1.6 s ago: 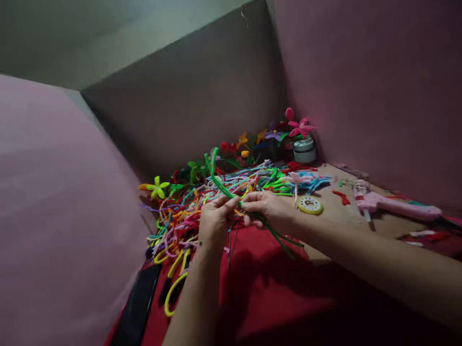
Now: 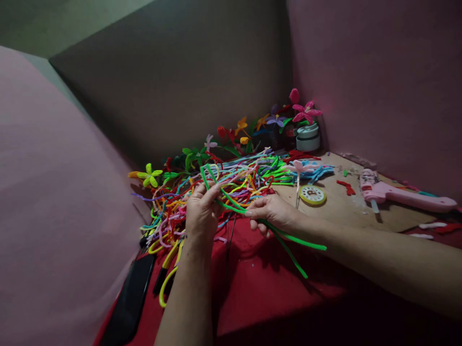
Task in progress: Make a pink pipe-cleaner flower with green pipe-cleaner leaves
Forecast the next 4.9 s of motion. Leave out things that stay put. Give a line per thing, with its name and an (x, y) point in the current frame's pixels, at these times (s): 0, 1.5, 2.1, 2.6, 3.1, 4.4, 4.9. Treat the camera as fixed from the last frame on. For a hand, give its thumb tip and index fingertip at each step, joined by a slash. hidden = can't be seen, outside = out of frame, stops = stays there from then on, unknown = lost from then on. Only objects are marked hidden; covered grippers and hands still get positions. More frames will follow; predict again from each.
bunch of green pipe cleaners (leaf): (249, 213) (247, 204) (245, 202) (243, 208) (257, 184) (271, 185) (254, 186)
right hand: (244, 214)/(249, 218) (248, 206)/(249, 206) (249, 208)/(248, 213) (244, 212)/(248, 217) (252, 183)/(255, 183) unknown

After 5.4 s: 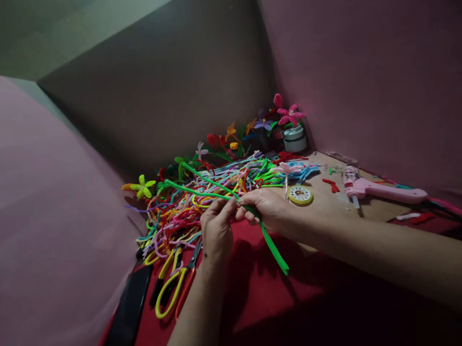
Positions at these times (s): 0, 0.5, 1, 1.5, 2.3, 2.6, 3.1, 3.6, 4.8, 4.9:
bunch of green pipe cleaners (leaf): (240, 201) (241, 208) (239, 212) (241, 216) (240, 212) (236, 206) (230, 208) (238, 214) (257, 242) (253, 247)
left hand: (234, 201)/(235, 206) (235, 208)/(240, 204) (237, 214)/(238, 215) (241, 215)/(237, 226) (238, 215)/(239, 217) (237, 213)/(237, 219) (240, 212)/(235, 220) (235, 214)/(236, 225) (234, 225)/(231, 233) (234, 223)/(232, 230)
right hand: (241, 205)/(240, 207) (244, 211)/(245, 213) (240, 215)/(245, 217) (247, 215)/(250, 224) (242, 217)/(248, 223) (245, 212)/(248, 222) (243, 212)/(243, 222) (240, 223)/(243, 229) (237, 222)/(243, 231) (238, 223)/(244, 232)

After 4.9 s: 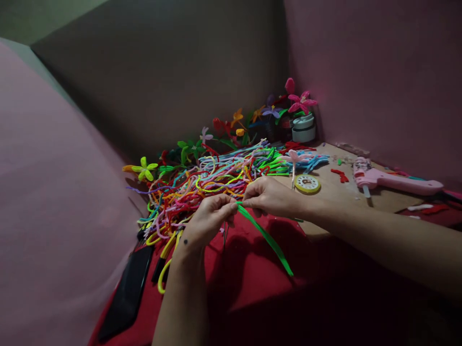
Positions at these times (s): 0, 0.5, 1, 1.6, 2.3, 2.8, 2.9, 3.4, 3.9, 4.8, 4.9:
bunch of green pipe cleaners (leaf): (260, 229) (264, 224) (271, 217) (261, 211) (263, 213) (251, 208) (251, 208) (249, 205) (246, 203) (243, 197) (242, 197)
left hand: (241, 205)/(238, 211) (240, 200)/(238, 204) (241, 196)/(238, 201) (243, 181)/(237, 187) (242, 184)/(243, 190) (231, 186)/(233, 191) (232, 186)/(232, 194) (239, 186)/(231, 199) (232, 184)/(227, 194) (246, 192)/(236, 201) (245, 192)/(235, 201)
right hand: (244, 205)/(251, 215) (243, 208)/(243, 212) (245, 204)/(249, 212) (242, 193)/(241, 196) (246, 202)/(247, 207) (247, 214)/(249, 220) (248, 212)/(248, 218) (249, 212)/(247, 216) (248, 211)/(248, 216) (250, 203)/(247, 208) (250, 203)/(248, 207)

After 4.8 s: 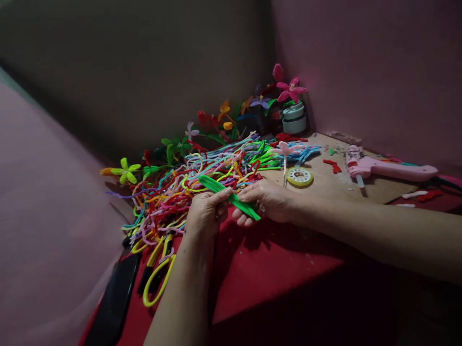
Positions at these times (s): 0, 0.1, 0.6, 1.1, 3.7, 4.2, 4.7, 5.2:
bunch of green pipe cleaners (leaf): (230, 196) (229, 196) (230, 196) (224, 197) (236, 206) stops
left hand: (233, 190)/(224, 201) (233, 190)/(222, 202) (233, 190)/(222, 203) (228, 188)/(218, 200) (215, 186)/(215, 185) unknown
right hand: (239, 202)/(235, 208) (239, 202)/(236, 207) (242, 210)/(239, 208) (248, 223)/(233, 218) (239, 214)/(240, 222) (238, 214)/(241, 221) stops

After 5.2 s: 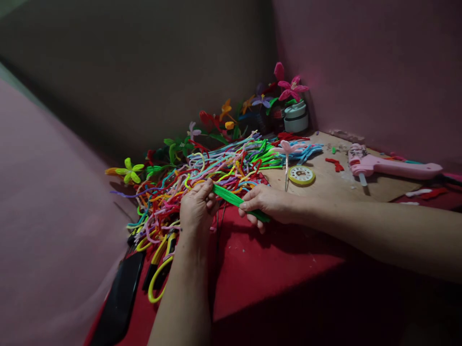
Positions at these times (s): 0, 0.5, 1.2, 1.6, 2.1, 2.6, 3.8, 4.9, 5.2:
bunch of green pipe cleaners (leaf): (239, 202) (241, 202) (238, 203) (240, 199) (231, 193) (240, 198) (246, 199) (241, 193) (243, 192)
left hand: (214, 180)/(213, 185) (221, 182)/(215, 191) (213, 176)/(210, 191) (229, 183)/(223, 195) (228, 182)/(224, 198) (225, 190)/(224, 179) (244, 202)/(248, 206) (239, 198)/(243, 202) (243, 197)/(247, 200)
right hand: (241, 210)/(242, 216) (241, 210)/(243, 216) (238, 211)/(240, 216) (240, 206)/(242, 213) (237, 200)/(239, 209) (246, 204)/(248, 210) (247, 197)/(253, 204) (245, 189)/(247, 194) (246, 191)/(246, 193)

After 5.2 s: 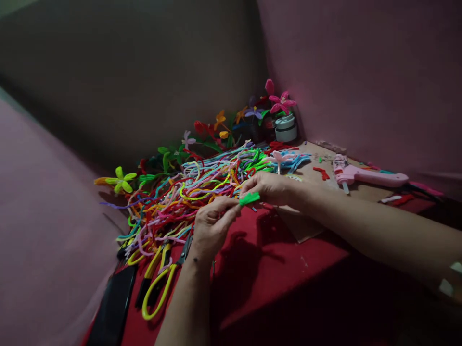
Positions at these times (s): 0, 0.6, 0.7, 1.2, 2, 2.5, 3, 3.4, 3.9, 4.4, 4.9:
bunch of green pipe cleaners (leaf): (240, 202) (238, 197) (238, 199) (234, 209) (220, 198) (223, 200) (227, 198) (229, 200) (232, 202) (233, 205) (233, 209)
left hand: (240, 207)/(243, 210) (237, 203)/(240, 211) (238, 204)/(240, 213) (240, 212)/(245, 217) (235, 198)/(236, 206) (231, 198)/(230, 198) (236, 199)/(234, 193) (237, 200)/(235, 202) (239, 200)/(238, 207) (237, 197)/(232, 208) (233, 201)/(225, 212)
right hand: (242, 201)/(242, 203) (242, 201)/(244, 204) (242, 199)/(244, 203) (251, 211)/(252, 217) (233, 210)/(236, 216) (235, 210)/(235, 213) (238, 206)/(239, 205) (241, 207)/(241, 202) (236, 210)/(238, 213) (235, 214)/(237, 219) (238, 218)/(242, 223)

